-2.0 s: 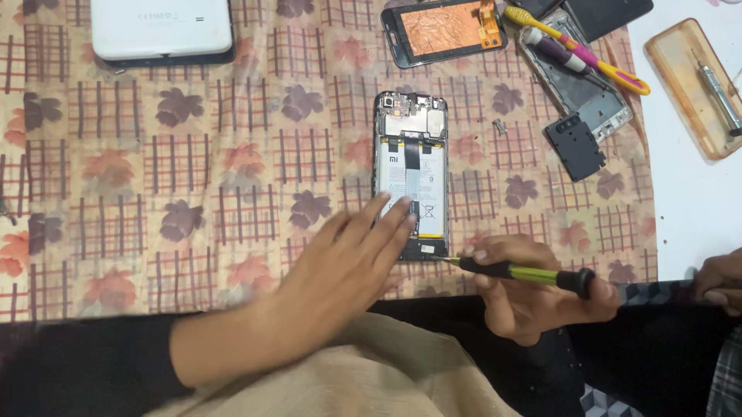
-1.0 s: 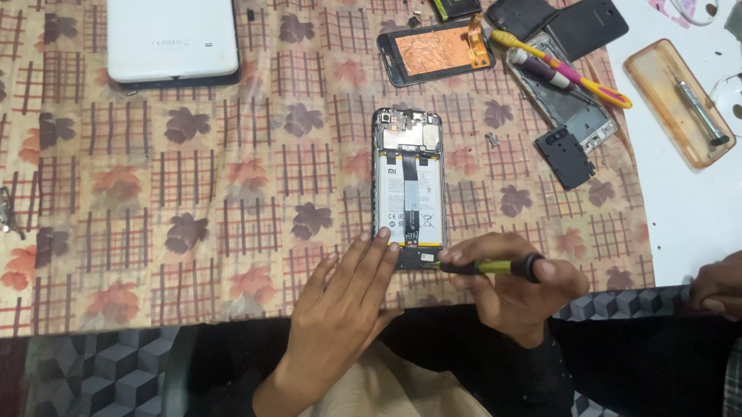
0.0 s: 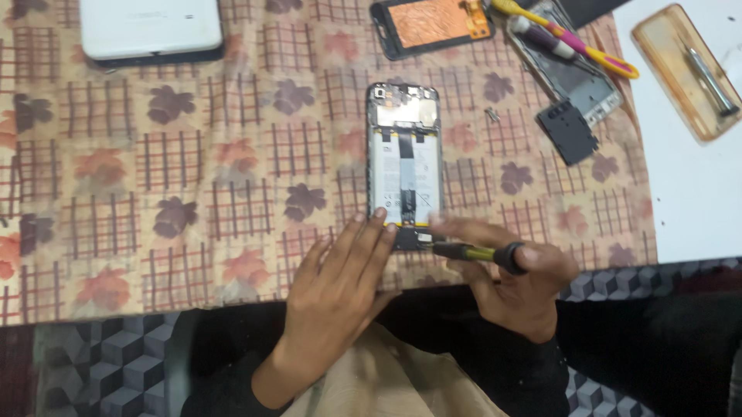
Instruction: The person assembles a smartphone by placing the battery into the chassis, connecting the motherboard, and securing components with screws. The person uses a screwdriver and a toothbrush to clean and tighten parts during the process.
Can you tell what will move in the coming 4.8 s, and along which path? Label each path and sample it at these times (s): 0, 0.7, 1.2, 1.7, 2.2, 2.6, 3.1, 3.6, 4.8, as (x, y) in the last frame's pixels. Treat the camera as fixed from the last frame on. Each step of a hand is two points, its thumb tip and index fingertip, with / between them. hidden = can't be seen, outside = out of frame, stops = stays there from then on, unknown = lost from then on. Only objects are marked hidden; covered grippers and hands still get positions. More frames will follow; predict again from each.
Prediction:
black and yellow-green screwdriver: (475, 253) (471, 231) (477, 253) (498, 252) (499, 241) (503, 246) (490, 250) (453, 259) (452, 201)
left hand: (396, 291)/(387, 226) (391, 302)/(380, 245) (393, 298)/(383, 244) (394, 299)/(385, 244) (395, 296)/(387, 243) (400, 302)/(390, 244) (397, 297)/(387, 244) (401, 302)/(394, 250) (415, 150)/(411, 101)
right hand: (445, 252)/(496, 230) (448, 252)/(513, 208) (446, 260)/(519, 237) (456, 255)/(552, 239) (466, 251)/(553, 225) (475, 255)/(560, 229) (461, 258)/(534, 239) (449, 267)/(484, 253) (427, 238)/(477, 168)

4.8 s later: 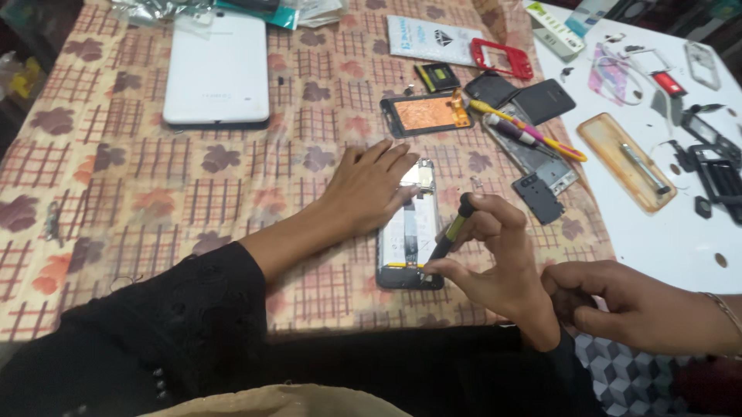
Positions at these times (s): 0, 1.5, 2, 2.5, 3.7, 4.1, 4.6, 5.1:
black and yellow-green screwdriver: (453, 229) (493, 197) (480, 236) (479, 238) (472, 243) (468, 233) (465, 240) (469, 242)
left hand: (417, 191)/(413, 151) (403, 176)/(404, 142) stops
right hand: (430, 267)/(474, 197) (461, 225)/(522, 158) (458, 262)/(509, 203) (459, 264)/(512, 208) (466, 255)/(490, 228) (468, 265)/(502, 198) (454, 273)/(490, 208) (461, 269)/(491, 219)

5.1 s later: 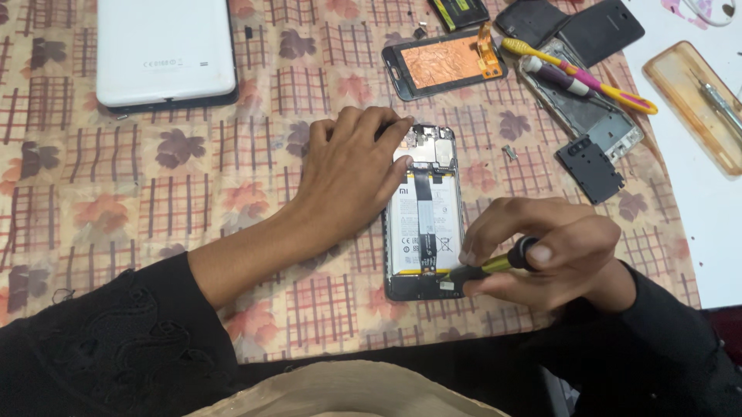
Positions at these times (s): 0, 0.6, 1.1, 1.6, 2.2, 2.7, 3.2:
black and yellow-green screwdriver: (493, 265) (493, 265) (495, 268) (490, 268) (499, 262) (499, 270) (515, 269)
right hand: (481, 290)/(523, 246) (490, 289)/(531, 247) (490, 283)/(544, 246) (501, 293)/(545, 255) (497, 260)/(529, 220) (491, 298)/(547, 262) (510, 282)/(559, 243)

